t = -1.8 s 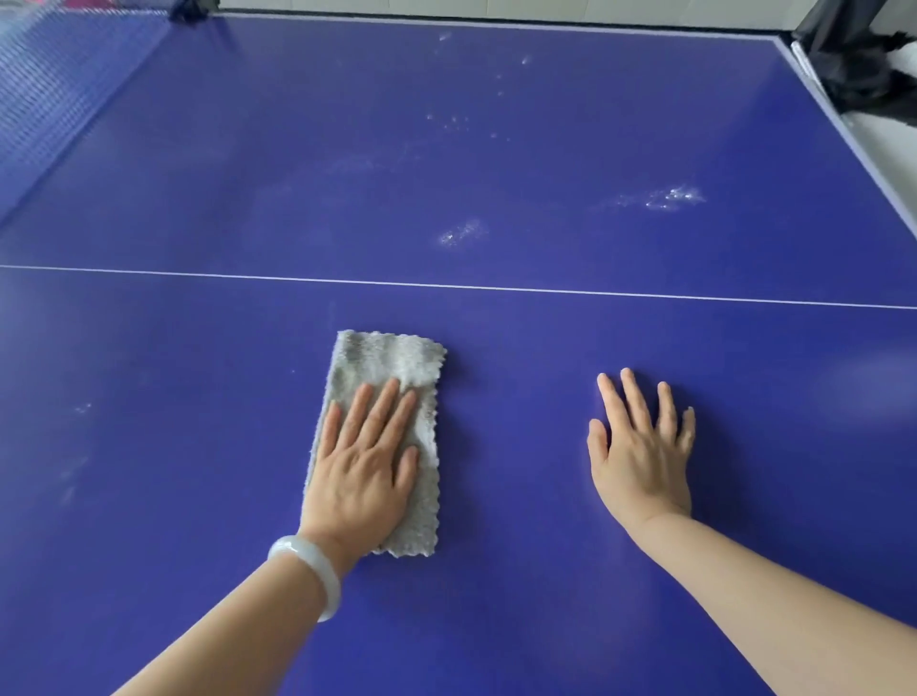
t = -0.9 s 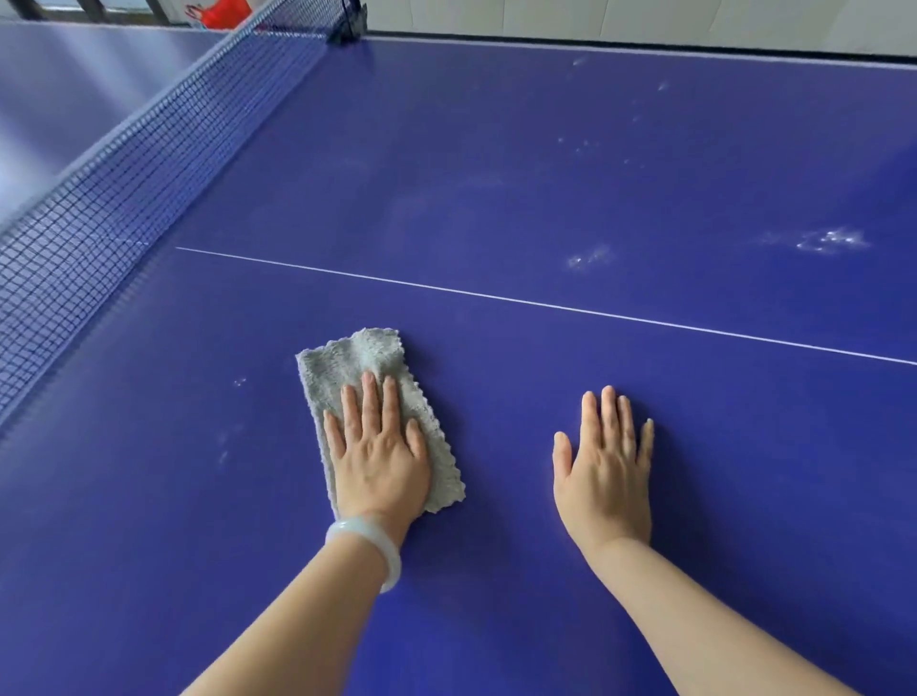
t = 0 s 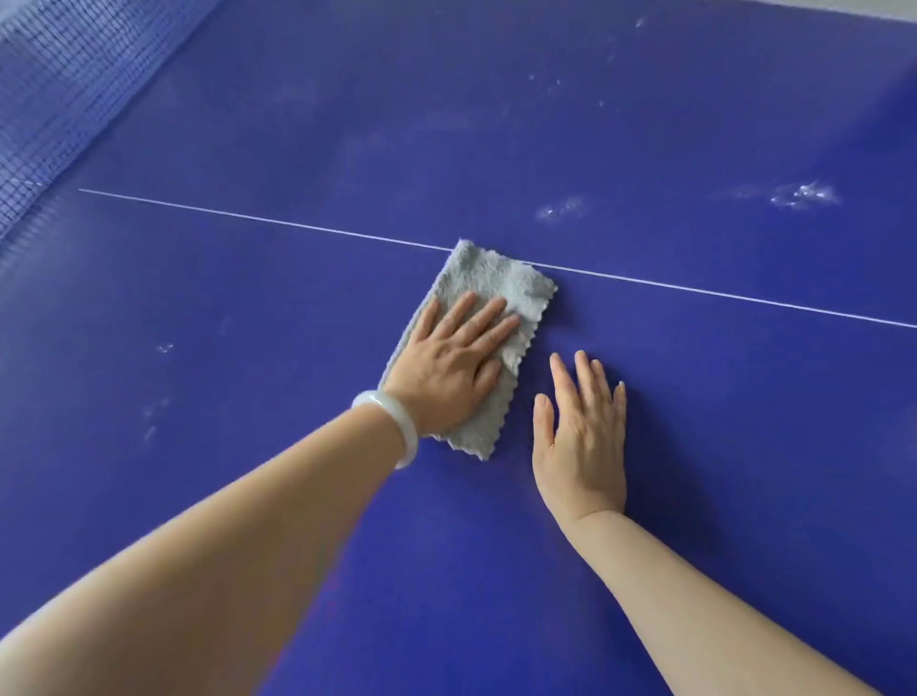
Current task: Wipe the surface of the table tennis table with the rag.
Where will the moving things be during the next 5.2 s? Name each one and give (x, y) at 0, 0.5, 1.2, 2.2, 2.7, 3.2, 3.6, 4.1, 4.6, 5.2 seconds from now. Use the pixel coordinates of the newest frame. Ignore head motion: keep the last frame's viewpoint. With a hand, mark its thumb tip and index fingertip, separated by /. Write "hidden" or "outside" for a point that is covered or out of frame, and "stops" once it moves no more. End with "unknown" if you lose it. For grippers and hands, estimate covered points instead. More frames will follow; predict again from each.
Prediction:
gray cleaning rag: (467, 349) (453, 426) (393, 590) outside outside outside outside outside outside outside
left hand: (496, 359)/(509, 314) (486, 440)/(478, 380) (413, 633)/(413, 546) outside outside outside outside outside outside outside
right hand: (547, 397)/(561, 362) (538, 402)/(557, 367) (532, 410)/(558, 364) (435, 671)/(486, 583) (425, 654)/(483, 579) outside outside outside outside outside

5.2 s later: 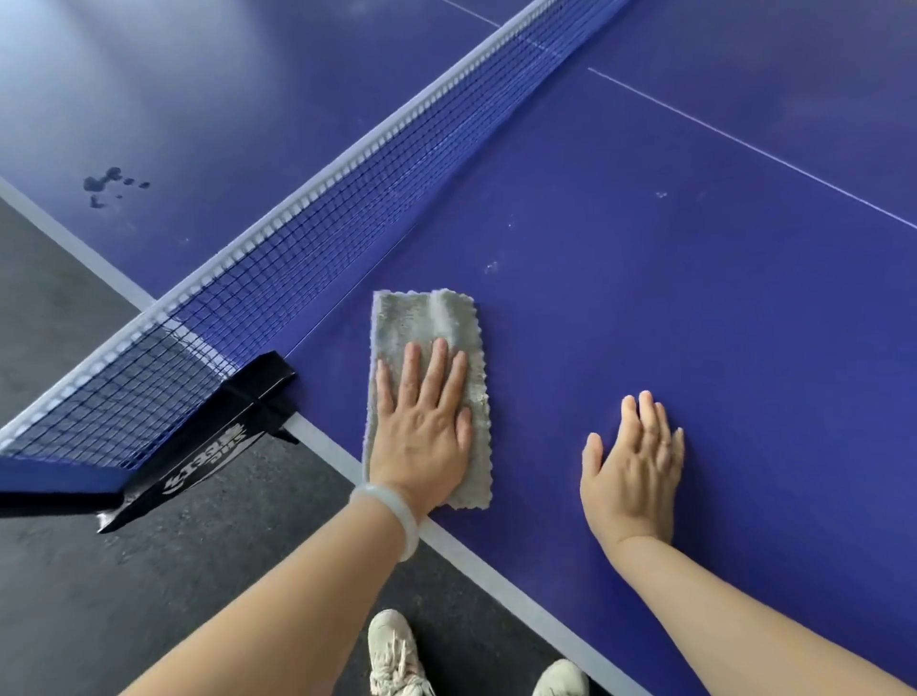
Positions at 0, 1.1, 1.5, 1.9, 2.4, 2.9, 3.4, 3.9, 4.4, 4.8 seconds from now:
gray cleaning rag: (427, 399) (398, 402) (349, 367) (365, 421) (383, 329) (458, 428) (476, 414) (457, 412) (456, 290) (509, 250)
left hand: (465, 406)/(458, 353) (418, 407)/(409, 355) (360, 355)/(327, 310) (381, 410)/(345, 369) (401, 313)/(380, 271) (482, 430)/(481, 376) (492, 405)/(497, 356) (383, 310)/(382, 267) (372, 310)/(358, 264) (377, 311)/(363, 268)
right hand: (597, 441)/(634, 406) (516, 386)/(542, 346) (520, 384)/(542, 349) (516, 386)/(543, 350) (515, 382)/(542, 349) (514, 379)/(540, 341) (514, 374)/(540, 353) (530, 392)/(566, 346) (417, 268)/(419, 228) (487, 230)/(474, 196)

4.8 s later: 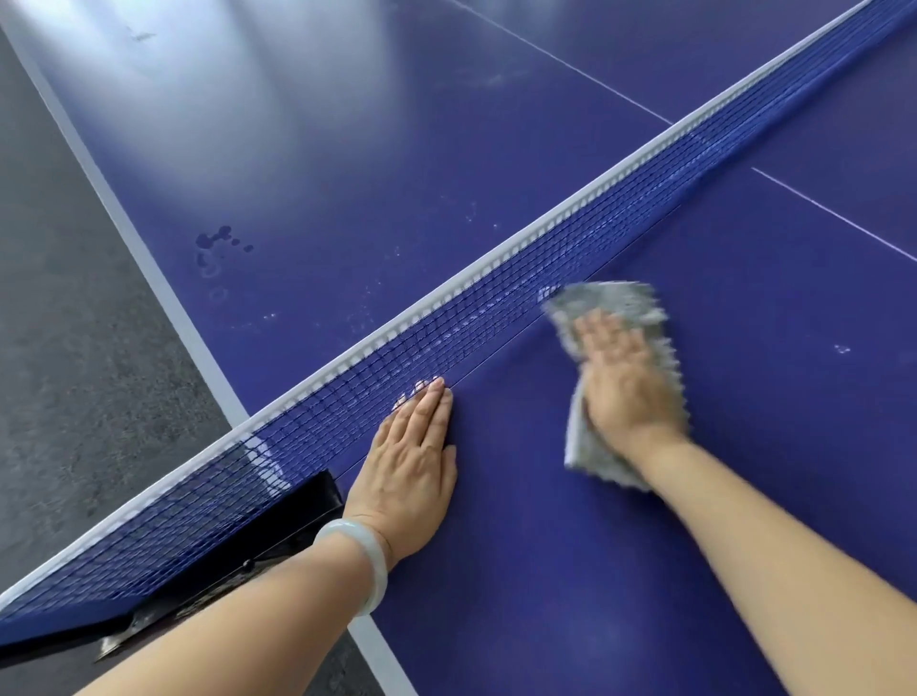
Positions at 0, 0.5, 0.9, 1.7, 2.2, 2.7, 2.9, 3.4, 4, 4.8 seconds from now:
gray cleaning rag: (620, 383) (671, 382) (511, 562) (688, 507) (660, 415) (671, 274) (674, 302) (756, 223) (773, 361) (888, 496)
left hand: (449, 441)/(444, 384) (452, 444)/(443, 389) (448, 440)/(445, 389) (558, 404)/(581, 356) (614, 310)/(611, 268) (617, 312)/(607, 275) (616, 315)/(602, 278) stops
right hand: (598, 358)/(589, 312) (646, 358)/(650, 312) (486, 544)/(492, 476) (668, 478)/(663, 426) (629, 383)/(608, 348) (645, 240)/(661, 214) (650, 270)/(640, 249) (739, 194)/(760, 173) (764, 317)/(814, 300) (874, 450)/(904, 421)

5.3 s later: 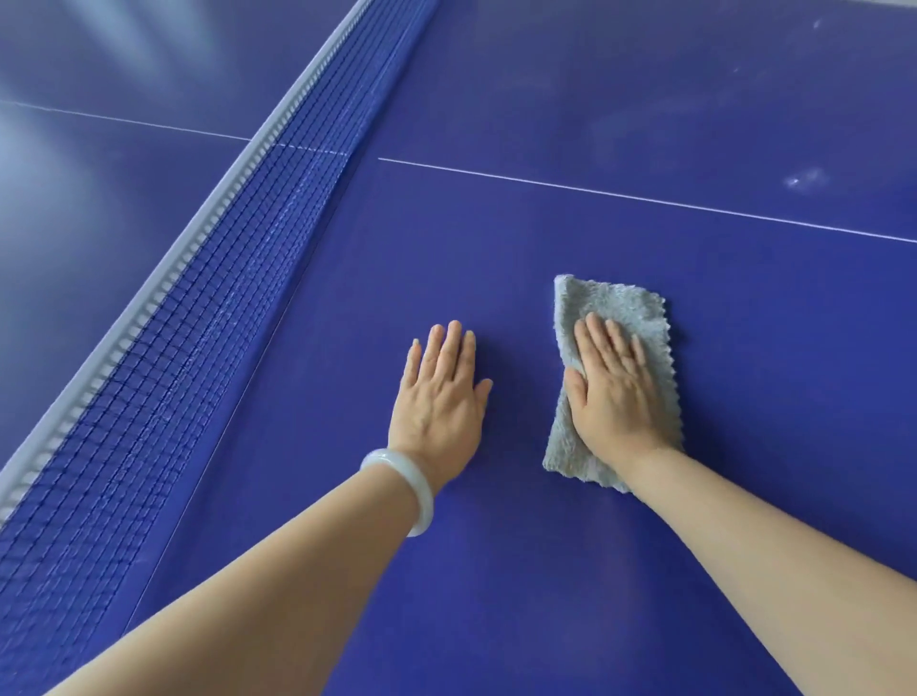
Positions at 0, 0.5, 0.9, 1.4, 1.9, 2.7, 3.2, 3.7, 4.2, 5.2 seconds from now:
gray cleaning rag: (615, 385) (661, 317) (657, 281) (655, 258) (825, 385) (854, 487) (882, 601) outside (738, 648) outside
left hand: (481, 375)/(462, 325) (486, 378)/(467, 329) (484, 379)/(467, 330) (483, 380)/(469, 331) (479, 383)/(468, 335) (503, 413)/(512, 360) (614, 515)/(616, 452) (614, 513)/(615, 453) (625, 519)/(611, 458) (758, 412)/(751, 362)
right hand: (574, 367)/(585, 317) (630, 285)/(663, 258) (630, 257)/(655, 230) (628, 234)/(655, 211) (792, 349)/(834, 329) (824, 449)/(865, 412) (841, 569)/(836, 504) outside/(778, 640) (684, 626)/(677, 546) outside

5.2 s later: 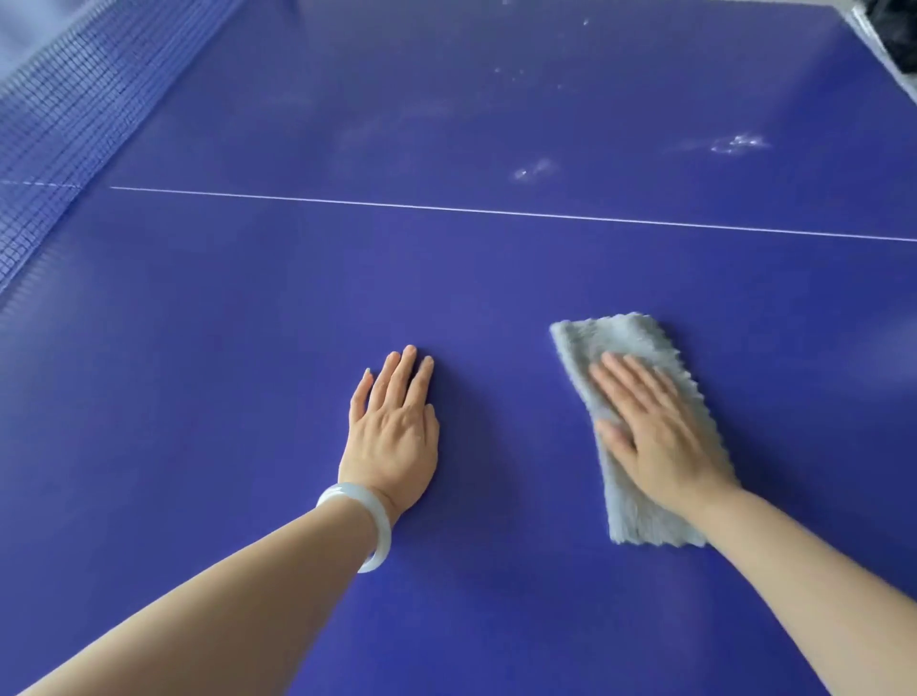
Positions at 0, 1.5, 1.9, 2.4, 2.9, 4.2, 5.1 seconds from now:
gray cleaning rag: (645, 431) (519, 401) (508, 480) (730, 473) (718, 476) (696, 611) (871, 519)
left hand: (419, 404)/(421, 356) (424, 404)/(422, 360) (425, 404)/(422, 360) (425, 411)/(423, 364) (568, 539)/(545, 472) (566, 533)/(547, 468) (596, 507)/(573, 466)
right hand: (601, 419)/(599, 368) (493, 388)/(480, 344) (477, 457)/(491, 405) (701, 442)/(726, 398) (687, 452)/(712, 404) (654, 582)/(667, 514) (832, 500)/(818, 439)

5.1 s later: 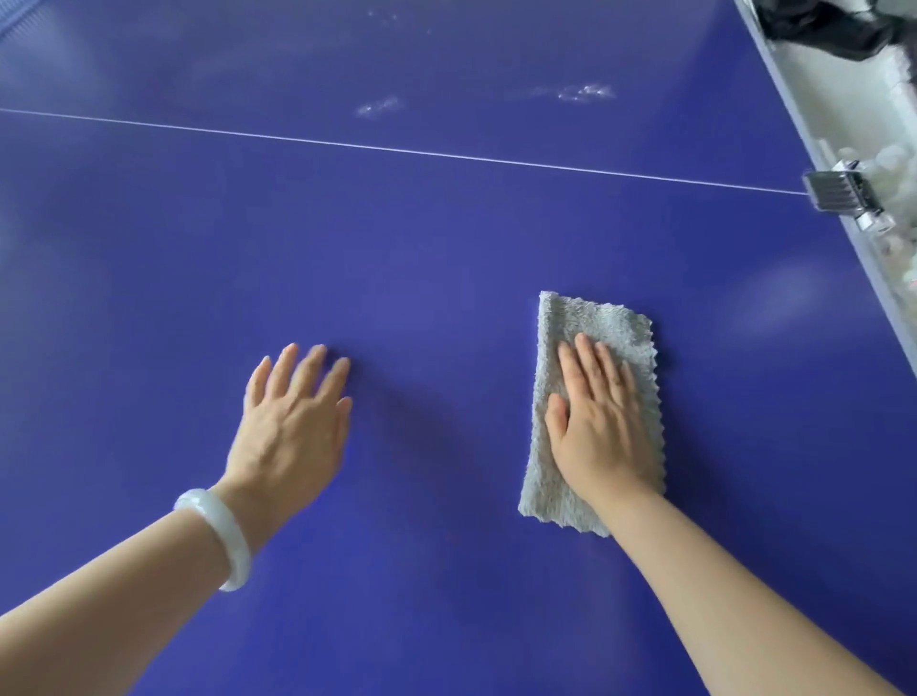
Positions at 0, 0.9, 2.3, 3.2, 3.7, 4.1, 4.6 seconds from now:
gray cleaning rag: (593, 415) (573, 315) (702, 348) (626, 248) (809, 306) (826, 356) (791, 498)
left hand: (340, 399)/(334, 367) (485, 329)/(476, 287) (487, 334)/(474, 294) (601, 329)/(593, 291) (611, 325)/(593, 293) (601, 329)/(594, 292) (600, 327)/(594, 290)
right hand: (557, 397)/(568, 349) (549, 305)/(536, 264) (676, 322)/(693, 284) (604, 238)/(597, 210) (788, 280)/(807, 258) (806, 321)/(822, 296) (752, 462)/(766, 417)

